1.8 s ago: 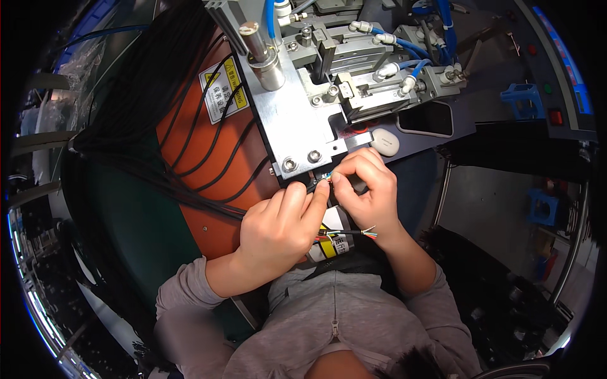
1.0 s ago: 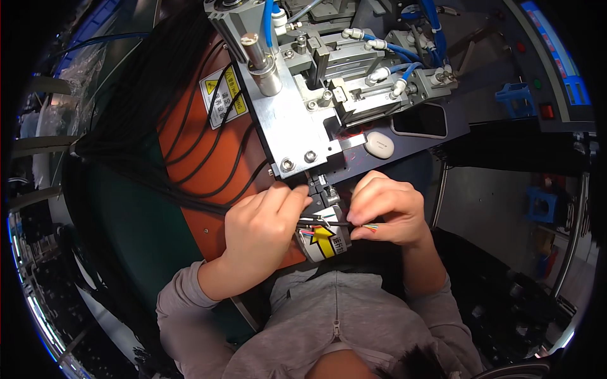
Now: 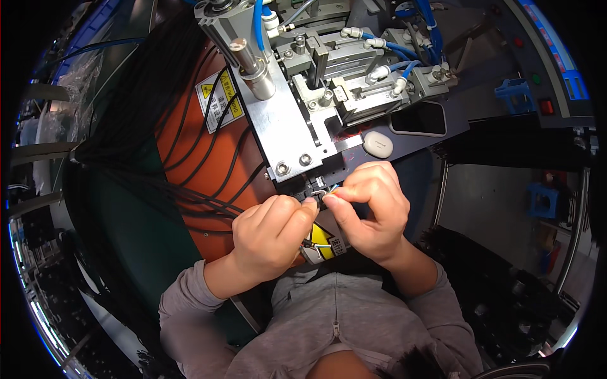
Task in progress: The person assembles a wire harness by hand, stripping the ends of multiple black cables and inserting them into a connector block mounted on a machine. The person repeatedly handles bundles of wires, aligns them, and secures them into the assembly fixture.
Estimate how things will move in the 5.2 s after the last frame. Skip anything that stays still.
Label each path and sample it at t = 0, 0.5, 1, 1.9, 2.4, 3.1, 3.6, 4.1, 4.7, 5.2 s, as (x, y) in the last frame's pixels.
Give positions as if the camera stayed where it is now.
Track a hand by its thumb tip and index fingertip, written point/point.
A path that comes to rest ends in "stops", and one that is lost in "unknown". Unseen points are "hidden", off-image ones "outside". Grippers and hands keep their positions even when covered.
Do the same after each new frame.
left hand: (308, 213)/(308, 204) (307, 225)/(324, 197) (302, 206)/(320, 184) (299, 207)/(296, 191) (325, 223)/(322, 198) (314, 214)/(310, 204) (316, 215)/(310, 205) (318, 223)/(309, 210) (315, 214)/(316, 196) (303, 216)/(317, 185)
right hand: (326, 196)/(339, 192) (335, 187)/(340, 179) (332, 176)/(335, 177) (321, 225)/(316, 213) (330, 216)/(329, 205) (324, 209)/(323, 195) (323, 205)/(332, 200) (322, 216)/(327, 208) (328, 206)/(333, 199) (338, 192)/(341, 188)

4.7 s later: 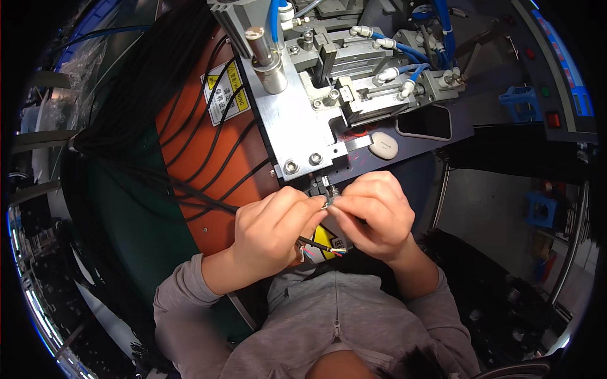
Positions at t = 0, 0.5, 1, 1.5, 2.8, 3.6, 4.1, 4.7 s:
left hand: (319, 213)/(321, 195) (306, 215)/(322, 184) (308, 210)/(319, 186) (310, 206)/(316, 185) (303, 209)/(315, 181) (303, 204)/(316, 179) stops
right hand: (332, 206)/(338, 199) (342, 192)/(347, 188) (338, 182)/(343, 182) (338, 182)/(344, 184) (331, 178)/(340, 178) (334, 172)/(341, 173) (340, 171)/(340, 166) (333, 177)/(338, 171)

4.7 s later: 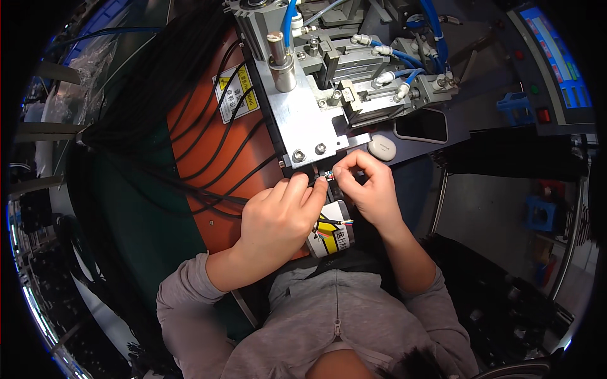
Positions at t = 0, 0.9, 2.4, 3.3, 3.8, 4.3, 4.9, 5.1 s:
small bunch of black cables with stripped ends: (207, 195) (204, 199) (213, 192) (210, 198) (208, 195) (217, 187) (215, 189) (215, 196)
left hand: (305, 200)/(320, 179) (286, 201)/(288, 190) (310, 215)/(330, 191) (306, 198)/(319, 180) (287, 200)/(290, 186) (316, 224)/(328, 204) (320, 204)/(319, 197) (312, 199)/(315, 189)
right hand: (334, 176)/(340, 170) (338, 216)/(333, 204) (345, 188)/(350, 183) (334, 174)/(336, 175) (318, 227)/(311, 211) (337, 218)/(347, 209) (330, 191)/(340, 183) (329, 188)/(343, 182)

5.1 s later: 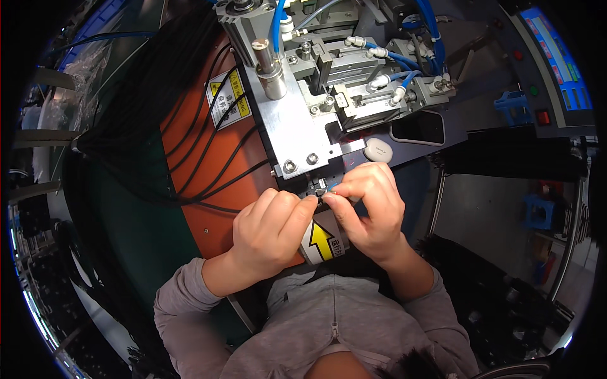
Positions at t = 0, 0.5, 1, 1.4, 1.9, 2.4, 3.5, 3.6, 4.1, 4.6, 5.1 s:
large plastic-wrapped bundle of black cables: hidden hidden hidden (528, 152) (528, 152) (527, 140) (501, 258) (497, 264) (489, 274) (480, 294) (544, 326)
left hand: (307, 206)/(309, 197) (309, 209)/(323, 189) (302, 209)/(315, 189) (289, 196)/(301, 181) (292, 216)/(308, 200) unknown
right hand: (324, 195)/(338, 190) (334, 180)/(337, 177) (327, 182)/(331, 185) (312, 183)/(316, 177) (396, 157)/(397, 153) (571, 142)/(567, 152) (522, 271)/(538, 259) (518, 277)/(535, 266) (517, 316)/(536, 293) (506, 330)/(521, 315) (545, 345)/(558, 313)

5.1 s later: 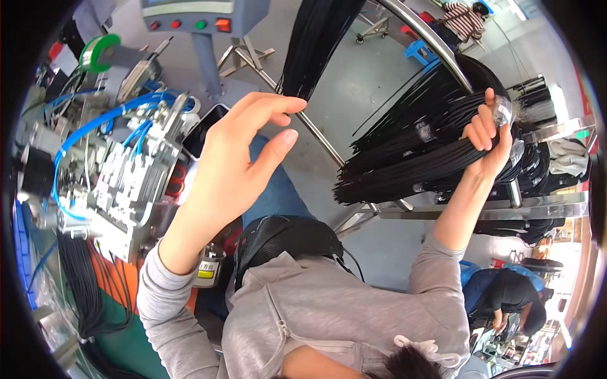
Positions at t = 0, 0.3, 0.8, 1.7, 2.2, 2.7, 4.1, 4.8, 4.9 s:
large plastic-wrapped bundle of black cables: (499, 112) (578, 115) hidden hidden hidden hidden hidden outside outside
left hand: (290, 136)/(298, 106) (291, 111)/(287, 55) unknown

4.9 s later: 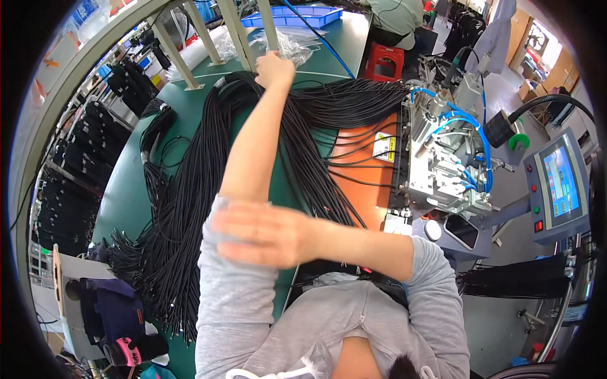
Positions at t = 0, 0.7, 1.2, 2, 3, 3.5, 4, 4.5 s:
large plastic-wrapped bundle of black cables: (237, 81) (253, 85) (263, 85) (273, 84) (358, 121) (375, 125) (372, 124) (368, 126)
left hand: (285, 64)/(279, 57) (293, 122)/(293, 130) (292, 147)/(292, 149) (270, 137)/(271, 138) (395, 222)/(401, 214) (401, 222)/(411, 205) (404, 219)/(408, 208) (403, 222)/(404, 212)
right hand: (247, 250)/(224, 237) (299, 171)/(309, 161) (295, 154)/(296, 157) (348, 177)/(330, 172) (408, 237)/(413, 224) (407, 225)/(416, 220) (408, 214)/(424, 205) (410, 216)/(415, 212)

